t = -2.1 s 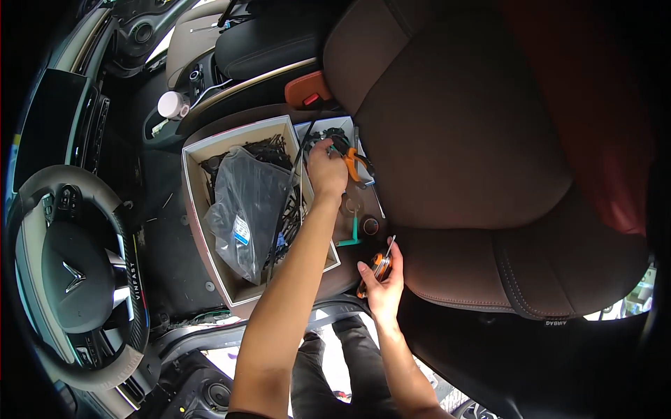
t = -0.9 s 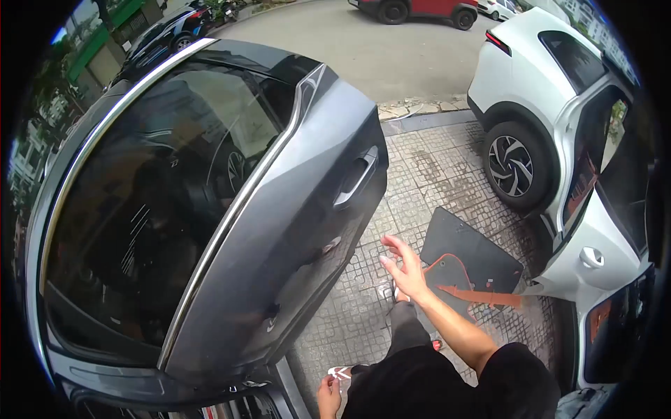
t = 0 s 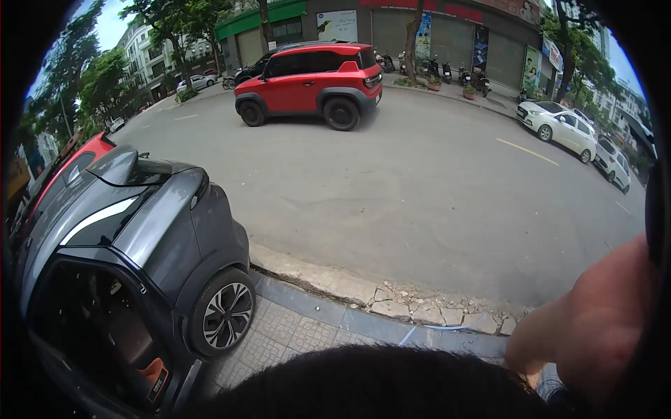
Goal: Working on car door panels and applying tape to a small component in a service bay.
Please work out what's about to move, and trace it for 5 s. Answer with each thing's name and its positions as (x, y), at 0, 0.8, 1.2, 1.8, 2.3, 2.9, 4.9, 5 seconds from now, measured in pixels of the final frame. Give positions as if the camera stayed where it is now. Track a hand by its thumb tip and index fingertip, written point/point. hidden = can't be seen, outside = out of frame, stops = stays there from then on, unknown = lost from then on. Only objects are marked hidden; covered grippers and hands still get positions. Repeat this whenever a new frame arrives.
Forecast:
left hand: (275, 385)/(276, 383) (285, 260)/(284, 265) (238, 183)/(236, 187) (191, 177)/(191, 181) (142, 181)/(143, 184) (110, 232)/(112, 232) unknown

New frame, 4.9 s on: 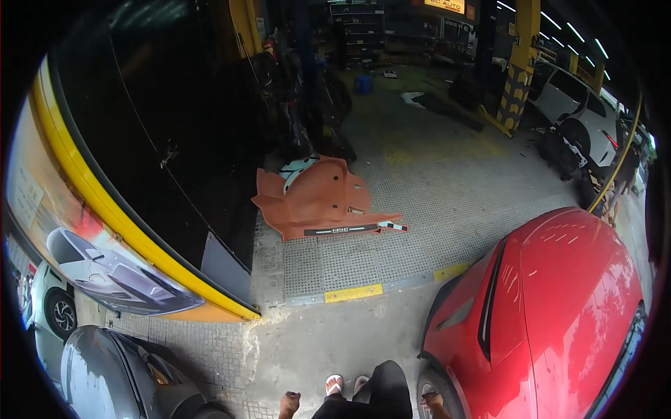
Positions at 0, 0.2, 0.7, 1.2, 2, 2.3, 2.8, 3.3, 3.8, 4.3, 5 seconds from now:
silver anti-static bag: hidden hidden hidden hidden hidden hidden (372, 72) (372, 72) (372, 72) (364, 58) (365, 45)
left hand: (300, 394)/(295, 395) (322, 313)/(318, 312) (351, 229)/(348, 237) (373, 115)/(371, 118) (373, 92)/(372, 94) (378, 68)/(373, 71) (372, 56)/(374, 58) (364, 54)/(364, 57) (362, 70)/(360, 73) (350, 55)/(350, 57) (364, 44)/(364, 45)
right hand: (423, 397)/(422, 398) (425, 368)/(424, 369) (446, 182)/(446, 183) (439, 158)/(439, 162) (414, 89)/(415, 91) (410, 93)/(411, 96) (396, 59)/(397, 60) (375, 51)/(378, 53) (373, 73)/(374, 73) (367, 58)/(368, 58) (366, 46)/(364, 47)

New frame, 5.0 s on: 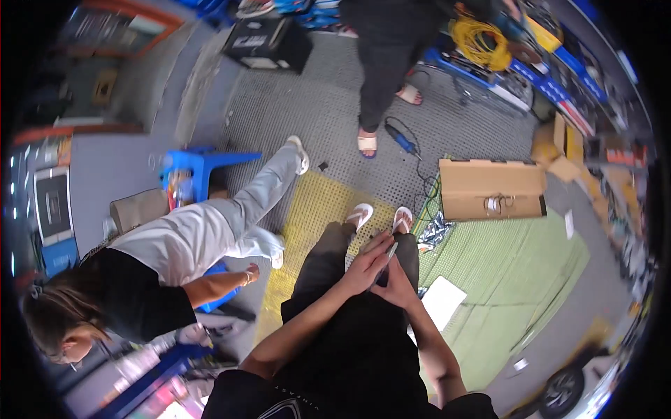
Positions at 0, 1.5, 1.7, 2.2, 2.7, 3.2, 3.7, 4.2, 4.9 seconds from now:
silver anti-static bag: (385, 262) (309, 244) (324, 242) (263, 256) (213, 270) (237, 244) (248, 276) (275, 284) (338, 313)
white strip of adhesive pads: hidden hidden hidden hidden hidden hidden hidden (288, 262) (318, 322)
small black electronic module: hidden (375, 208) (368, 210) (338, 222) (316, 218) (295, 214) hidden hidden hidden
bunch of small black components: hidden hidden hidden hidden hidden hidden hidden (279, 272) (285, 317)
left hand: (384, 258)/(390, 243) (277, 258)/(285, 251) (283, 251)/(285, 242) (241, 273)/(239, 271) (229, 266)/(223, 269) (234, 248)/(234, 236) (254, 250)/(272, 236) (259, 258)/(278, 244) (283, 312)/(293, 293)
right hand: (369, 292)/(381, 253) (376, 201)/(375, 188) (396, 190)/(359, 182) (321, 228)/(330, 199) (226, 266)/(236, 256) (280, 223)/(286, 210) (267, 278)/(285, 275) (299, 300)/(316, 300) (391, 339)/(396, 333)

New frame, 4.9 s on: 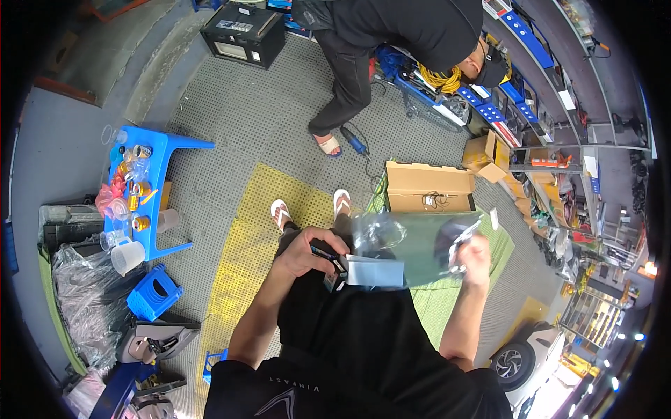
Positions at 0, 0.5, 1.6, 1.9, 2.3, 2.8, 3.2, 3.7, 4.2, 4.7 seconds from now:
silver anti-static bag: (415, 246) (424, 150) (414, 138) (414, 138) (414, 138) hidden hidden hidden hidden hidden
white strip of adhesive pads: (374, 272) (357, 256) (274, 232) (303, 213) (320, 208) (280, 230) (262, 334) (279, 382) outside outside
small black electronic module: hidden (402, 237) (309, 216) (344, 206) (352, 210) (301, 209) hidden hidden hidden hidden
small black electronic module: (325, 252) (314, 253) (296, 262) hidden hidden hidden (279, 336) (257, 386) (244, 415) outside
left hand: (333, 273)/(342, 252) (326, 271)/(333, 248) (292, 246)/(272, 227) (315, 225)/(309, 194) (312, 202)/(327, 201) (280, 233)/(285, 224) (261, 337)/(258, 329) (282, 385)/(274, 379) outside outside
right hand: (466, 247)/(455, 253) (402, 226)/(390, 225) (309, 233)/(300, 224) (334, 232)/(327, 214) (340, 230)/(328, 192) (300, 228)/(277, 201) (263, 252)/(271, 245) (210, 322)/(212, 315) (203, 383)/(204, 379) (197, 404)/(197, 401)

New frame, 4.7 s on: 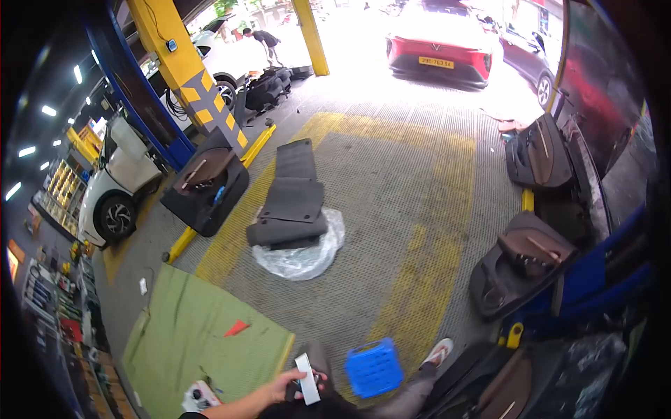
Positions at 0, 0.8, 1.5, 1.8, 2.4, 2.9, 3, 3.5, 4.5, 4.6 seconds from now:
white strip of adhesive pads: (307, 378) (413, 309) (427, 333) (421, 327) (432, 324) (432, 310) (423, 306) (419, 321) (424, 314) (426, 312)
small black electronic module: (292, 391) (402, 321) hidden hidden (414, 314) (407, 324) (401, 324) hidden hidden hidden
blue plastic stool: (373, 369) (390, 353) hidden hidden (386, 354) stops
white flip-flop: hidden hidden (446, 298) (446, 298) (446, 298) (446, 298) (434, 296) (417, 292) stops
left hand: (306, 373)/(319, 374) (412, 308)/(418, 306) (429, 335)/(433, 332) (426, 326)/(427, 325) (420, 305)/(421, 304) (414, 319)/(417, 315) (410, 319)/(412, 316) (415, 308)/(414, 306) (414, 310)/(414, 302) (410, 312)/(411, 304)
right hand: outside (386, 356)/(390, 349) (429, 338)/(432, 332) (423, 328)/(426, 323) (430, 323)/(430, 323) (430, 309)/(434, 310) (422, 306)/(424, 307) (420, 320)/(420, 321) (425, 314)/(423, 315) (427, 312)/(426, 313)

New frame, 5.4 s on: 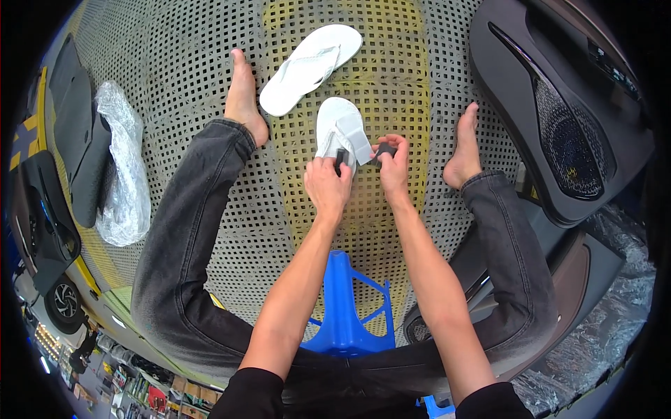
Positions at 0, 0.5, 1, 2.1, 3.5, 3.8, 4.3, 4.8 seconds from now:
white strip of adhesive pads: (356, 139) (338, 139) (368, 142) (354, 356) hidden hidden hidden hidden
square black adhesive pad with white backing: hidden hidden hidden hidden (444, 301) (425, 340) outside outside
small black electronic module: (385, 151) (345, 155) stops
small black electronic module: hidden hidden (305, 162) (312, 352) (310, 274) (328, 333) (353, 404) outside
bunch of small black components: (342, 161) (326, 173) (337, 179) stops
left hand: (347, 165)/(336, 165) (315, 171)/(314, 170) (324, 157)/(324, 159) (348, 346)/(343, 342) (326, 275)/(320, 262) (301, 323)/(338, 305) (351, 414)/(353, 378) outside/(386, 404)
right hand: (384, 151)/(390, 139) (345, 154)/(348, 144) (371, 147)/(377, 140) (362, 370)/(374, 366) (458, 303)/(454, 303) (444, 345)/(435, 339) outside/(430, 417) outside

